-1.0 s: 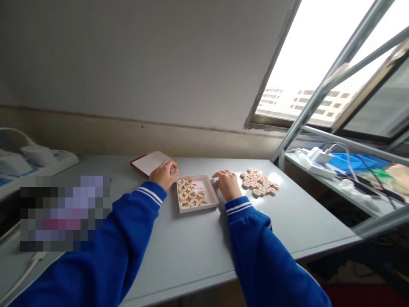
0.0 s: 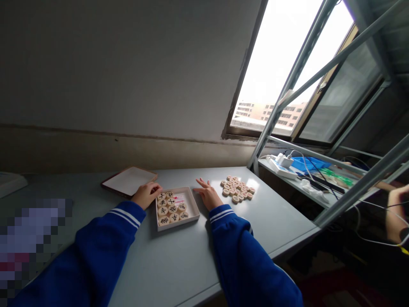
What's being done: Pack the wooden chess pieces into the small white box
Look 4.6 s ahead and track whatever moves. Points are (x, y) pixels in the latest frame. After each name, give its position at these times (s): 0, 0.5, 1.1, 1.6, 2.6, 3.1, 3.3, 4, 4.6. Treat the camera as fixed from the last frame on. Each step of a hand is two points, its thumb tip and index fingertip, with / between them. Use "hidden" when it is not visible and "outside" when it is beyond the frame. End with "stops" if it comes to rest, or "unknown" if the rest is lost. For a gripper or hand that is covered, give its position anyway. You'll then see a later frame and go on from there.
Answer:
round wooden chess piece: (181, 207) (181, 207) (181, 208) (214, 186) hidden hidden hidden hidden hidden
round wooden chess piece: (184, 215) (184, 215) (184, 215) (184, 215) (186, 214) (181, 216) (185, 213) (210, 193) hidden
right hand: (200, 191)/(192, 191) (219, 191)/(207, 182) (182, 211)/(179, 205) (212, 187)/(210, 180) (185, 214)/(182, 213) (182, 221)/(178, 217) (184, 217)/(182, 208) (208, 191)/(207, 189) (172, 202)/(164, 197)

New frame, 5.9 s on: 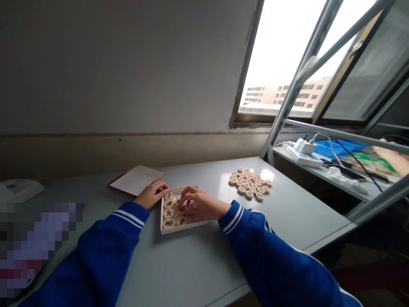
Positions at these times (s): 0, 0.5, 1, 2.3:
round wooden chess piece: (181, 209) (216, 182) (231, 186) hidden
round wooden chess piece: (177, 201) (177, 201) (177, 201) (233, 197)
right hand: (185, 215)/(178, 209) (216, 185)/(214, 180) (231, 185)/(228, 185) (231, 200)/(226, 186)

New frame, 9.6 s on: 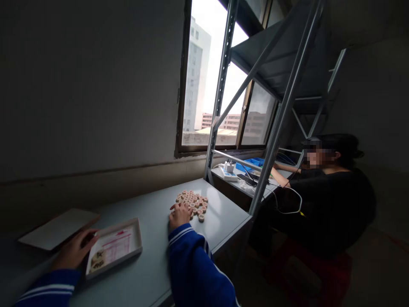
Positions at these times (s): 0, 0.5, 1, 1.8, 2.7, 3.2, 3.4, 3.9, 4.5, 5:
folded paper chessboard with red print: (117, 246) (117, 246) (117, 246) (117, 246) (117, 246) (117, 246) (117, 246) (110, 247) (148, 216) (154, 246)
round wooden chess piece: (99, 256) (115, 239) (129, 226) hidden hidden hidden hidden hidden hidden hidden
round wooden chess piece: (96, 264) (96, 264) (96, 264) (93, 261) (106, 236) hidden hidden hidden hidden hidden
right hand: (171, 214)/(170, 210) (98, 264)/(90, 261) (128, 231)/(124, 222) (92, 267)/(85, 270) (105, 246)/(100, 238) (160, 206)/(158, 203) (168, 201)/(164, 201) (106, 257)/(104, 240) (146, 211)/(149, 209) (150, 245)/(146, 231)

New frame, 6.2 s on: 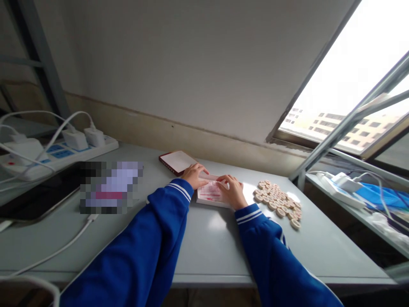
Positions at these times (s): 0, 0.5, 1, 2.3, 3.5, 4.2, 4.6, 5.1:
folded paper chessboard with red print: (211, 189) (212, 192) (213, 193) (219, 198) stops
round wooden chess piece: hidden hidden hidden (258, 190) (209, 184) stops
left hand: (207, 182)/(208, 174) (204, 185)/(208, 179) (204, 186)/(208, 177) (210, 184)/(210, 168) (215, 184)/(214, 173) (211, 182)/(214, 178) (211, 182)/(214, 178) (208, 178)/(209, 177)
right hand: (218, 182)/(218, 182) (217, 189)/(217, 193) (223, 188)/(223, 187) (254, 186)/(252, 182) (243, 182)/(241, 179) (224, 187)/(223, 182) (222, 187)/(222, 186) (267, 200)/(267, 198)

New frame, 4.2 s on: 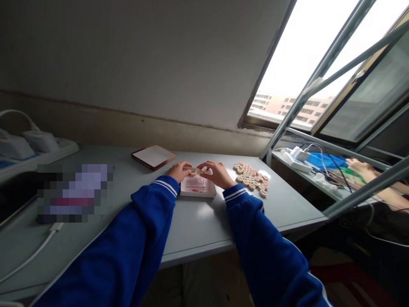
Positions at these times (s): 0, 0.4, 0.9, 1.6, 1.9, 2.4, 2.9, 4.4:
round wooden chess piece: hidden hidden (240, 178) (206, 173) stops
left hand: (189, 172)/(191, 168) (189, 171)/(191, 167) (185, 168)/(187, 168) (184, 168)/(187, 168) (158, 155)/(161, 153) (39, 194)/outside (39, 192)/outside outside
right hand: (201, 174)/(199, 169) (199, 174)/(199, 173) (239, 179)/(240, 177) (207, 175)/(208, 172) (207, 172)/(208, 174) (231, 175)/(230, 176) (241, 178)/(240, 176) unknown

